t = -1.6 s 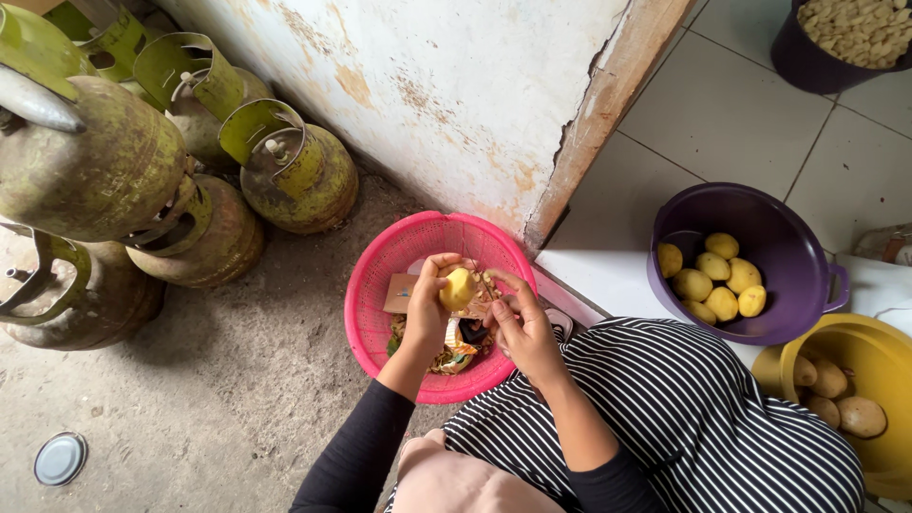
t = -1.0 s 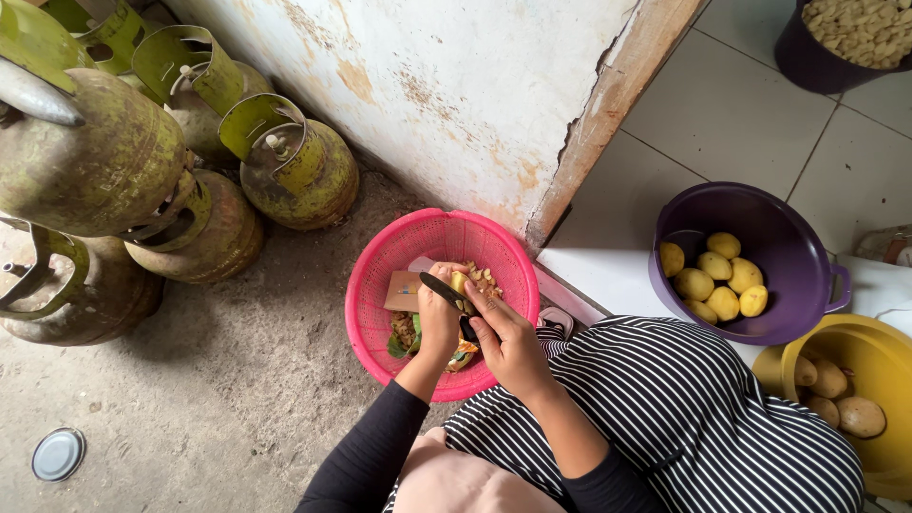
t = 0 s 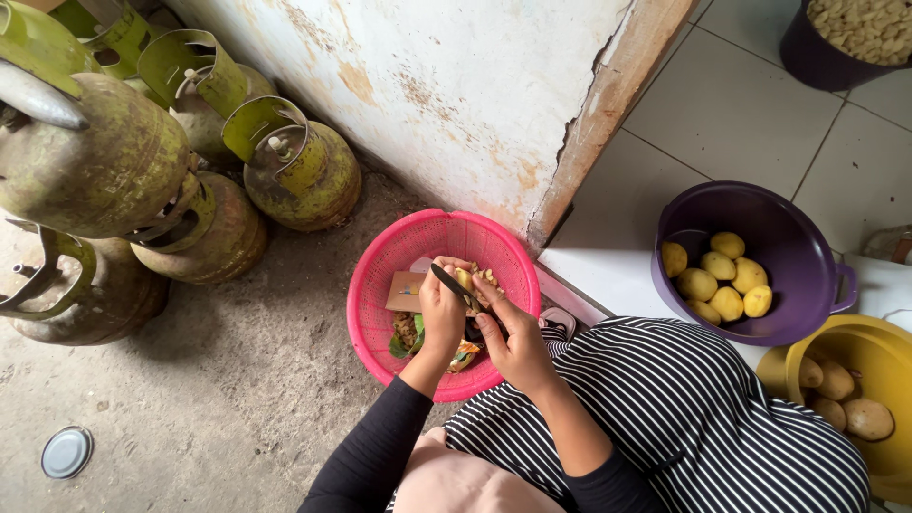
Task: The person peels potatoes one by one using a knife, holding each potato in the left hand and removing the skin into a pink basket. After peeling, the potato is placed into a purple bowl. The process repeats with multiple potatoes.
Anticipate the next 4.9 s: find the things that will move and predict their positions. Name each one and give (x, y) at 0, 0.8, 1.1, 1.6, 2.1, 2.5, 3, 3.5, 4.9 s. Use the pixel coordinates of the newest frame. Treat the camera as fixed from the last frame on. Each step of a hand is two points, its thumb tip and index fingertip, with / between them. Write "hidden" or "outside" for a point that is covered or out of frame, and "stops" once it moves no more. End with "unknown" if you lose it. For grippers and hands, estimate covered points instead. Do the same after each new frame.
kitchen knife: (453, 284) (465, 278) (461, 281) (456, 289) (457, 287) (467, 285) (482, 280) (464, 287) (462, 286)
left hand: (448, 264)/(465, 270) (462, 268)/(480, 265) (463, 262)/(489, 270) (454, 263)/(475, 272) (452, 264)/(471, 271) (458, 270)/(473, 271) (453, 263)/(465, 266) (453, 265)/(463, 272) (455, 268)/(466, 276)
right hand: (479, 315)/(476, 278) (489, 307)/(487, 289) (490, 311)/(485, 281) (483, 316)/(479, 283) (484, 317)/(479, 283) (491, 316)/(487, 285) (502, 310)/(498, 279) (485, 318)/(478, 285) (483, 314)/(476, 280)

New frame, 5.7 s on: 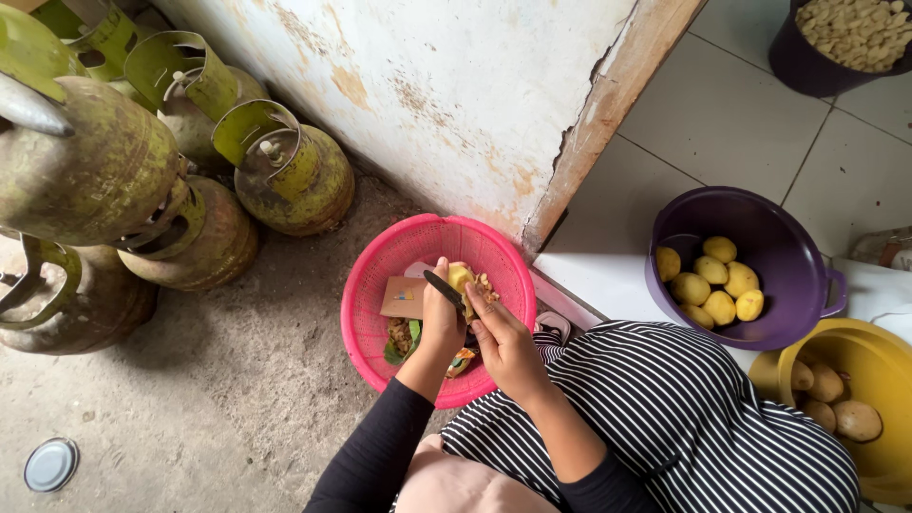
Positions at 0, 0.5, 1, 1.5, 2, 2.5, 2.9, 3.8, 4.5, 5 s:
kitchen knife: (447, 292) (453, 287) (478, 269) (456, 286) (473, 274) (482, 260) (469, 277) (470, 273) (494, 269) (476, 286)
peeled yellow potato: (462, 282) (462, 282) (480, 297) (455, 284) (475, 307) (443, 284) (446, 284) (476, 308) (443, 271) (456, 289)
left hand: (440, 259)/(462, 265) (440, 264)/(461, 269) (465, 274)/(479, 283) (440, 263)/(463, 269) (464, 279)/(478, 289) (424, 276)/(452, 266) (426, 266)/(451, 274) (463, 280)/(481, 298) (450, 276)/(430, 257) (440, 273)/(461, 278)
right hand: (474, 321)/(469, 284) (476, 316)/(470, 280) (493, 302)/(491, 272) (479, 318)/(472, 284) (490, 306)/(486, 273) (499, 309)/(495, 270) (488, 311)/(485, 273) (491, 309)/(485, 275) (500, 306)/(510, 260) (493, 313)/(488, 278)

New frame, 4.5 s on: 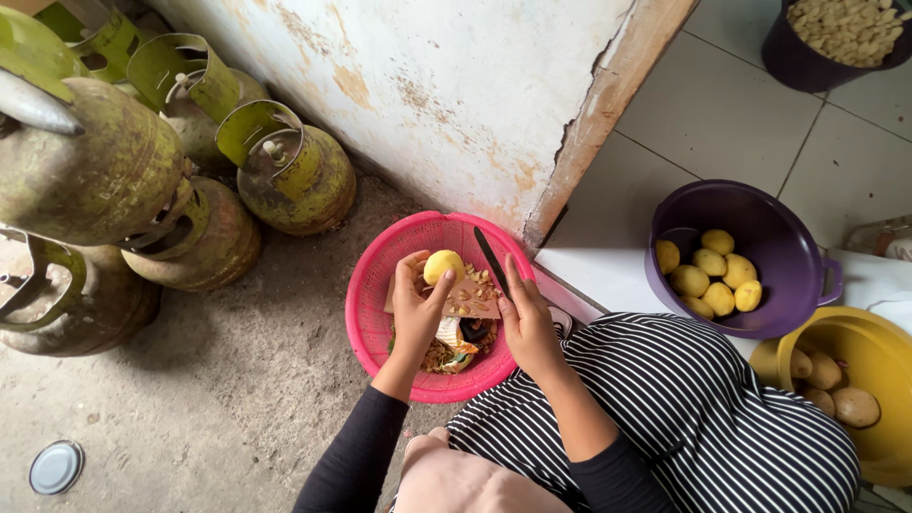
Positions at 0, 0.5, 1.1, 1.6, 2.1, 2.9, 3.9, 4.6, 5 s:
kitchen knife: (493, 264) (476, 281) (476, 278) (565, 267) (629, 282) (827, 300) outside outside outside
peeled yellow potato: (443, 268) (455, 285) (465, 292) (445, 281) (546, 293) (741, 276) (705, 304) stops
left hand: (450, 272)/(430, 253) (440, 269)/(461, 274) (461, 274)/(477, 275) (441, 268)/(463, 272) (562, 275)/(563, 283) (636, 262)/(662, 278) (778, 326)/(794, 303) (795, 380)/(804, 358) (831, 385)/(831, 382)
right hand: (499, 300)/(509, 254) (493, 307)/(488, 273) (496, 307)/(489, 273) (538, 275)/(548, 281) (618, 323)/(624, 286) (802, 280)/(807, 277) outside outside outside

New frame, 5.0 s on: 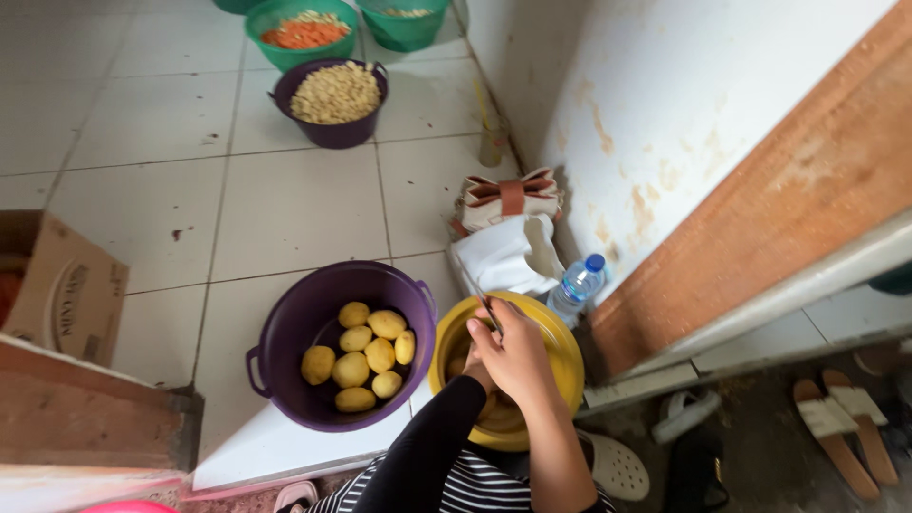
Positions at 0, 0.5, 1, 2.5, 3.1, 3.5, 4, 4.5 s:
kitchen knife: (480, 296) (473, 312) hidden outside outside outside outside outside
brown-skinned potato: hidden (419, 363) outside outside outside outside outside outside
left hand: (520, 349)/(521, 343) (436, 384)/(408, 342) outside outside outside outside outside outside
right hand: (471, 322)/(478, 308) (457, 326)/(461, 301) (237, 498)/(221, 433) outside outside outside outside outside

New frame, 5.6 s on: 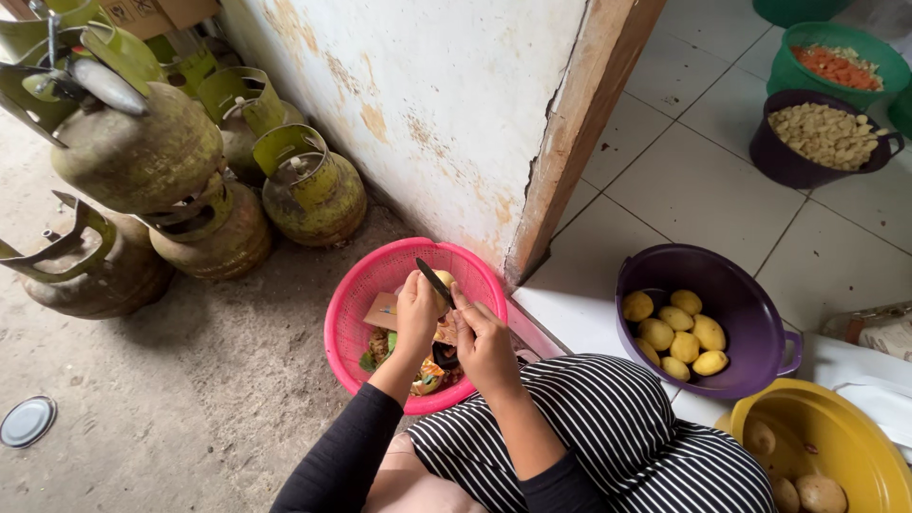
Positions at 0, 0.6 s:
kitchen knife: (436, 284) (462, 285)
brown-skinned potato: (442, 285) (457, 319)
left hand: (424, 270)/(440, 279) (448, 299)/(461, 303)

